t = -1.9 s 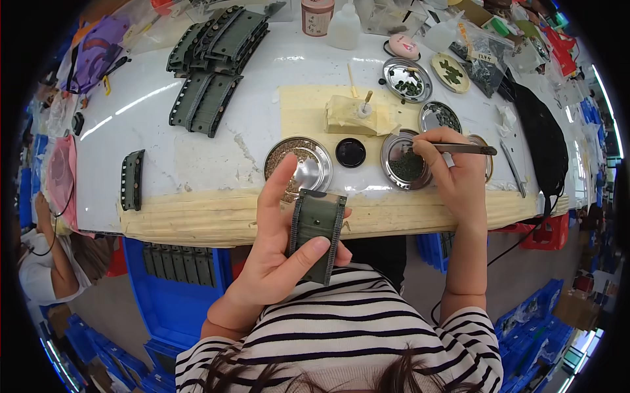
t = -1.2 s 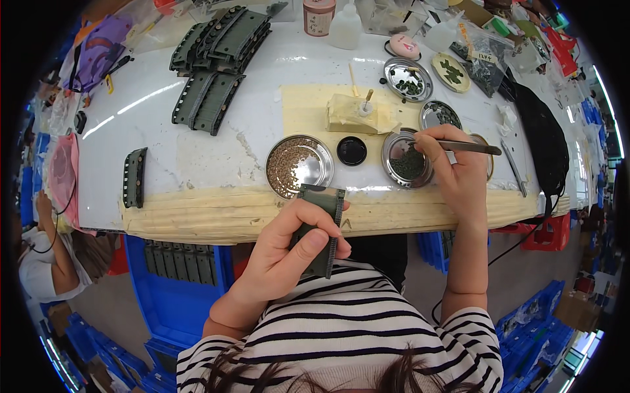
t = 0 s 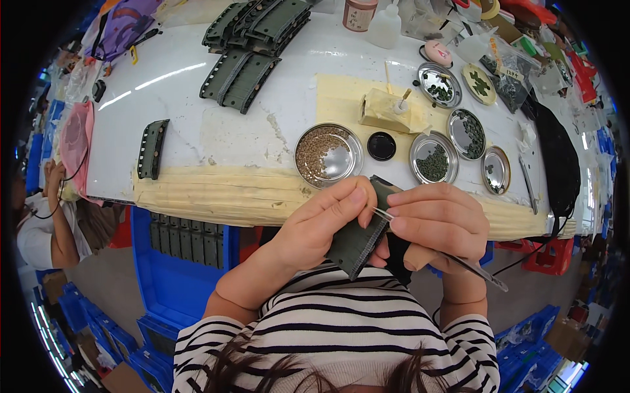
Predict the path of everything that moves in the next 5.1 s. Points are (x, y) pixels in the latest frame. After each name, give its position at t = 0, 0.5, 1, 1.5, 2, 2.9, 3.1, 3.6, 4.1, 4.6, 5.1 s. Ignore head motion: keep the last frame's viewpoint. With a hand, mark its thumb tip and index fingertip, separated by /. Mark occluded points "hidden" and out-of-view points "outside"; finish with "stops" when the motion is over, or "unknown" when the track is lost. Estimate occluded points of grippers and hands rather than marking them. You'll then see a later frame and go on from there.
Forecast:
green model tank hull: (363, 230) (360, 232) (359, 233) (357, 233) (356, 235) (356, 233) (353, 226) (314, 207) (307, 192) (256, 186) (288, 176)
metal tweezers: (441, 252) (437, 252) (434, 255) (433, 254) (432, 254) (451, 220) (465, 171) (440, 159) (438, 159) (437, 158) (463, 220)
left hand: (357, 184)/(362, 218) (359, 187)/(360, 221) (356, 186)/(357, 222) (356, 186)/(359, 222) (353, 189)/(355, 222) (355, 198)/(373, 207) (358, 219)/(358, 160) (309, 218)/(310, 172) (296, 207)/(282, 172) (236, 198)/(244, 156) (277, 167)/(288, 138)
right hand: (387, 255)/(395, 223) (381, 253)/(390, 225) (377, 253)/(388, 227) (375, 255)/(388, 227) (374, 254)/(385, 229) (414, 223)/(409, 208) (437, 161)/(424, 156) (408, 148)/(403, 145) (405, 149)/(401, 144) (401, 151)/(401, 145) (420, 215)/(418, 197)

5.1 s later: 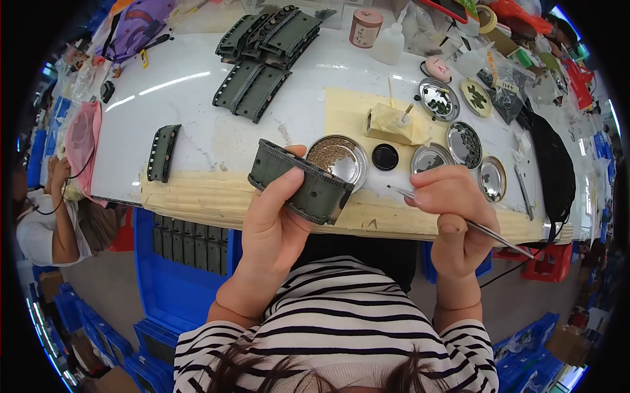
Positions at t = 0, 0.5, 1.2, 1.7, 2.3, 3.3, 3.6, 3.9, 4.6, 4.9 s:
green model tank hull: (300, 183) (319, 189) (320, 190) (318, 188) (322, 193) stops
metal tweezers: (462, 221) (440, 230) (439, 227) (431, 236) (429, 253) (423, 260) (422, 261) stops
left hand: (291, 173)/(300, 147) (314, 173)/(322, 153) (314, 174)/(323, 155) (316, 172)/(323, 154) (316, 177)/(323, 157) (319, 179)/(328, 158) stops
right hand: (423, 217)/(421, 201) (392, 230)/(393, 215) (391, 225)/(389, 210) (382, 231)/(384, 212) (382, 243)/(389, 221) (387, 236)/(392, 221) (387, 237)/(390, 222) (383, 242)/(388, 225) (371, 250)/(384, 225) (370, 249)/(384, 227)

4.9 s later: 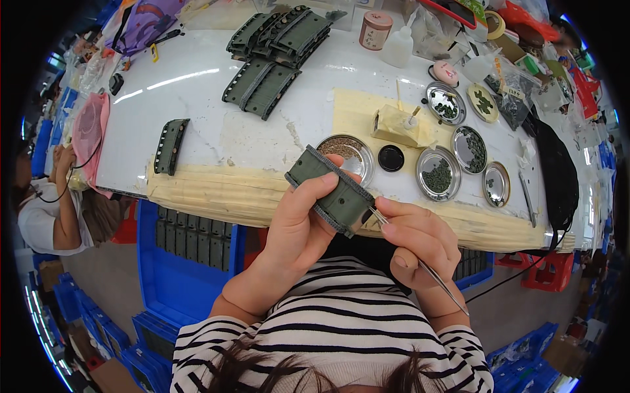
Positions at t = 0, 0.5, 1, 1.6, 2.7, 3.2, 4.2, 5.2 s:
green model tank hull: (330, 192) (330, 192) (332, 192) (337, 192) (336, 190) (333, 186) (333, 191) (335, 162)
metal tweezers: (420, 260) (408, 265) (409, 264) (413, 262) (413, 260) (416, 262) (410, 259) (431, 269)
left hand: (325, 176)/(337, 159) (322, 176)/(334, 160) (323, 176)/(335, 159) (330, 171)/(346, 159) (327, 173)/(342, 158) (327, 173)/(340, 155) (323, 178)/(332, 158) (283, 143)/(350, 143)
right hand: (373, 248)/(387, 226) (376, 241)/(385, 224) (375, 243)/(383, 223) (371, 255)/(383, 230) (378, 249)/(385, 229) (375, 252)/(387, 230) (383, 244)/(387, 221) (382, 279)/(399, 231)

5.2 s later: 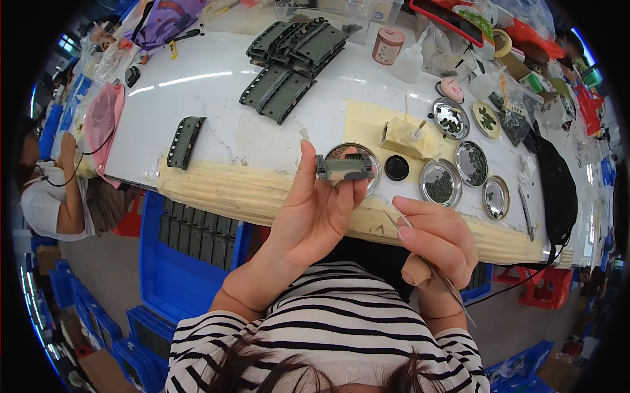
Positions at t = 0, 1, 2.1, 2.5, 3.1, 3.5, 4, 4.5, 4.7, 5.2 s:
green model tank hull: (345, 168) (337, 178) (336, 182) (343, 180) (345, 183) (343, 186) (344, 183) (343, 184) (342, 184) (341, 171)
metal tweezers: (430, 267) (410, 254) (422, 250) (441, 236) (434, 241) (429, 241) (429, 242) (428, 242) (429, 243) (444, 245)
left hand: (298, 147)/(360, 151) (296, 157)/(333, 151) (287, 168)/(324, 141) (326, 180)/(317, 126) (333, 187)/(316, 129) (331, 193)/(311, 133) (326, 186)/(319, 128) (324, 186)/(319, 128) (324, 187)/(318, 129) (296, 152)/(343, 137)
right hand: (385, 276)/(402, 231) (367, 241)/(386, 215) (381, 251)/(394, 212) (425, 247)/(410, 205) (413, 243)/(405, 207) (409, 240)/(401, 206) (404, 250)/(401, 215) (401, 242)/(399, 213) (403, 243)/(398, 214) (430, 266)/(414, 219)

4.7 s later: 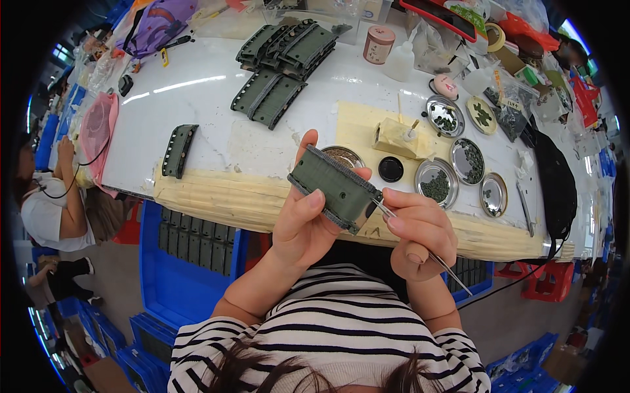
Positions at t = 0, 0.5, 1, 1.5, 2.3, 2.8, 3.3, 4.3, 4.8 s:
green model tank hull: (335, 189) (333, 175) (339, 166) (243, 180) (263, 179) (317, 181) (353, 200) (361, 207) (361, 202)
metal tweezers: (423, 247) (439, 249) (427, 262) (417, 204) (382, 170) (416, 187) (433, 203) (428, 213) (453, 198)
left hand: (316, 193)/(309, 133) (287, 158)/(334, 141) (295, 151)/(354, 156) (234, 182)/(231, 133) (265, 178)/(250, 140) (332, 184)/(340, 184) (337, 174)/(352, 201) (340, 176)/(356, 204) (353, 195)/(368, 174)
right hand: (397, 247)/(391, 218) (424, 270)/(407, 224) (382, 271)/(394, 226) (385, 195)/(381, 184) (351, 171)/(353, 168) (367, 181)/(366, 177) (390, 204)/(384, 191) (382, 215)/(379, 196) (443, 187)/(416, 184)

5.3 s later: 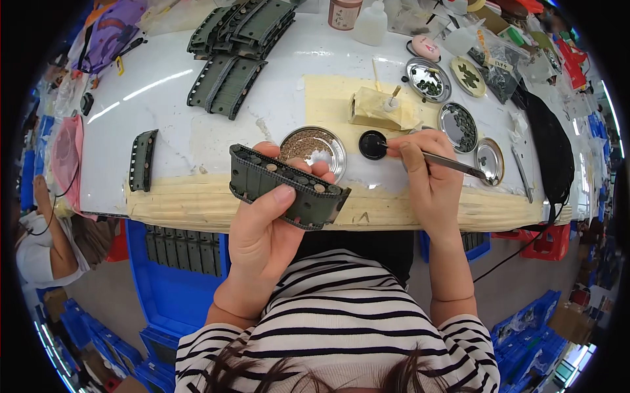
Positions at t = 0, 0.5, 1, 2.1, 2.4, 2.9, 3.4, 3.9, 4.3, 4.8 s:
green model tank hull: (287, 189) (282, 181) (285, 173) (296, 173) (299, 173) (298, 174) (308, 171) (312, 172) (316, 175) (316, 176)
metal tweezers: (433, 158) (429, 157) (425, 156) (421, 223) (420, 222) (414, 232) (414, 254) (412, 261) (411, 267) (410, 271)
left hand: (284, 194)/(272, 143) (262, 177)/(275, 135) (255, 167)/(279, 136) unknown

